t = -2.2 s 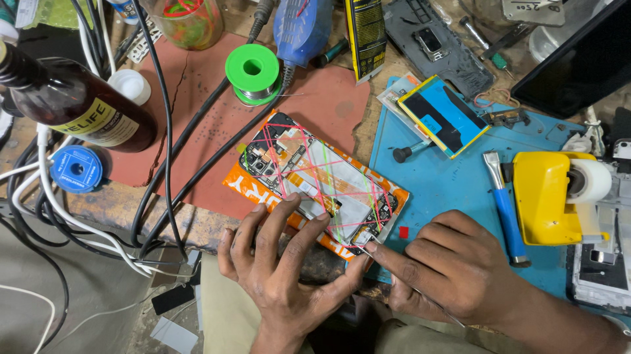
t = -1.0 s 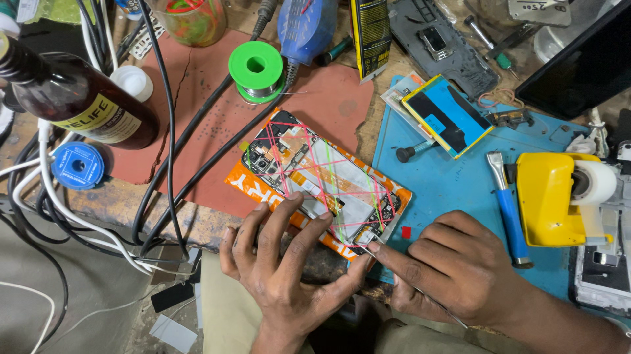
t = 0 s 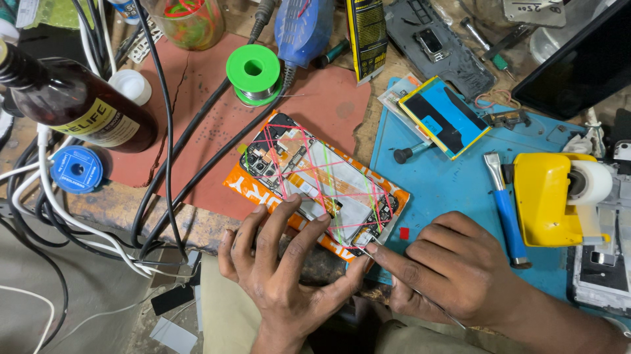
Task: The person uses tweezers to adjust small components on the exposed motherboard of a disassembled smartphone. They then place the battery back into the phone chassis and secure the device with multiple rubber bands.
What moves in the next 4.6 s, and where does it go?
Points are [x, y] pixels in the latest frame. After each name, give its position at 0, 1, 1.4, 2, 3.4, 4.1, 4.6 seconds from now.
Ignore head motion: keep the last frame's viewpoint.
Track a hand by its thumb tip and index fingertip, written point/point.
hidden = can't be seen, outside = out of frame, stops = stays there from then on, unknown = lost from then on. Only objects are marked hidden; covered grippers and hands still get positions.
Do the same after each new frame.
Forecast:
left hand: [366, 252]/[327, 224] [359, 251]/[324, 224] [348, 250]/[313, 222] [358, 248]/[321, 221] stops
right hand: [399, 268]/[375, 244] [397, 272]/[374, 245] [391, 280]/[372, 245] stops

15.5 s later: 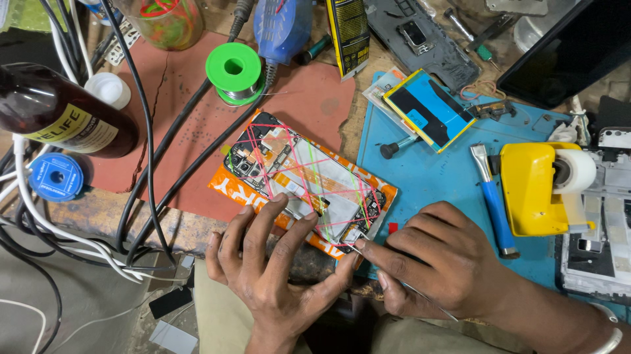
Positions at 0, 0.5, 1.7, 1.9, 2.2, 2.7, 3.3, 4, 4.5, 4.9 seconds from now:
left hand: [351, 246]/[313, 222] [350, 246]/[311, 220] [353, 247]/[305, 204] [354, 248]/[304, 203] [355, 246]/[304, 203] [354, 245]/[305, 202] [354, 247]/[306, 204] [355, 247]/[293, 207] unknown

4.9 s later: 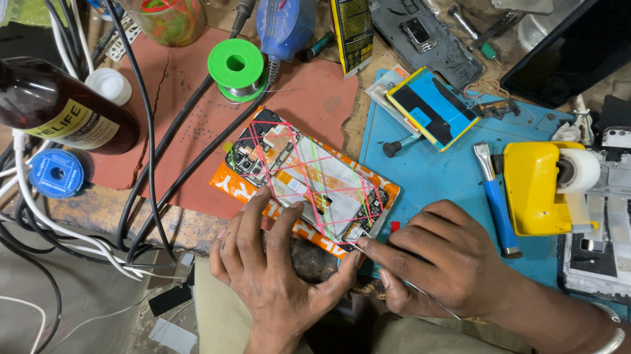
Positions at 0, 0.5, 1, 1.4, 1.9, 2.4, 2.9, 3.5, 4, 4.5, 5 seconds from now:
metal tweezers: [405, 280] [405, 280] [404, 280] [397, 280] [394, 282] [481, 207] [439, 227] [430, 229] [430, 229] [430, 229] hidden
left hand: [356, 246]/[296, 205] [357, 246]/[295, 205] [357, 247]/[295, 206] [348, 244]/[289, 206] [345, 245]/[284, 208] [346, 242]/[290, 204] [343, 241]/[290, 203] [343, 241]/[290, 203] [347, 243]/[292, 204] [359, 241]/[282, 199] [301, 266]/[252, 229]
right hand: [386, 268]/[365, 238] [387, 268]/[365, 238] [385, 268]/[365, 238] [381, 271]/[362, 242] [377, 274]/[360, 245] [450, 195]/[449, 171] [403, 293]/[431, 190] [414, 249]/[452, 173] [427, 200]/[442, 189] [389, 229]/[398, 168] [323, 230]/[333, 143]

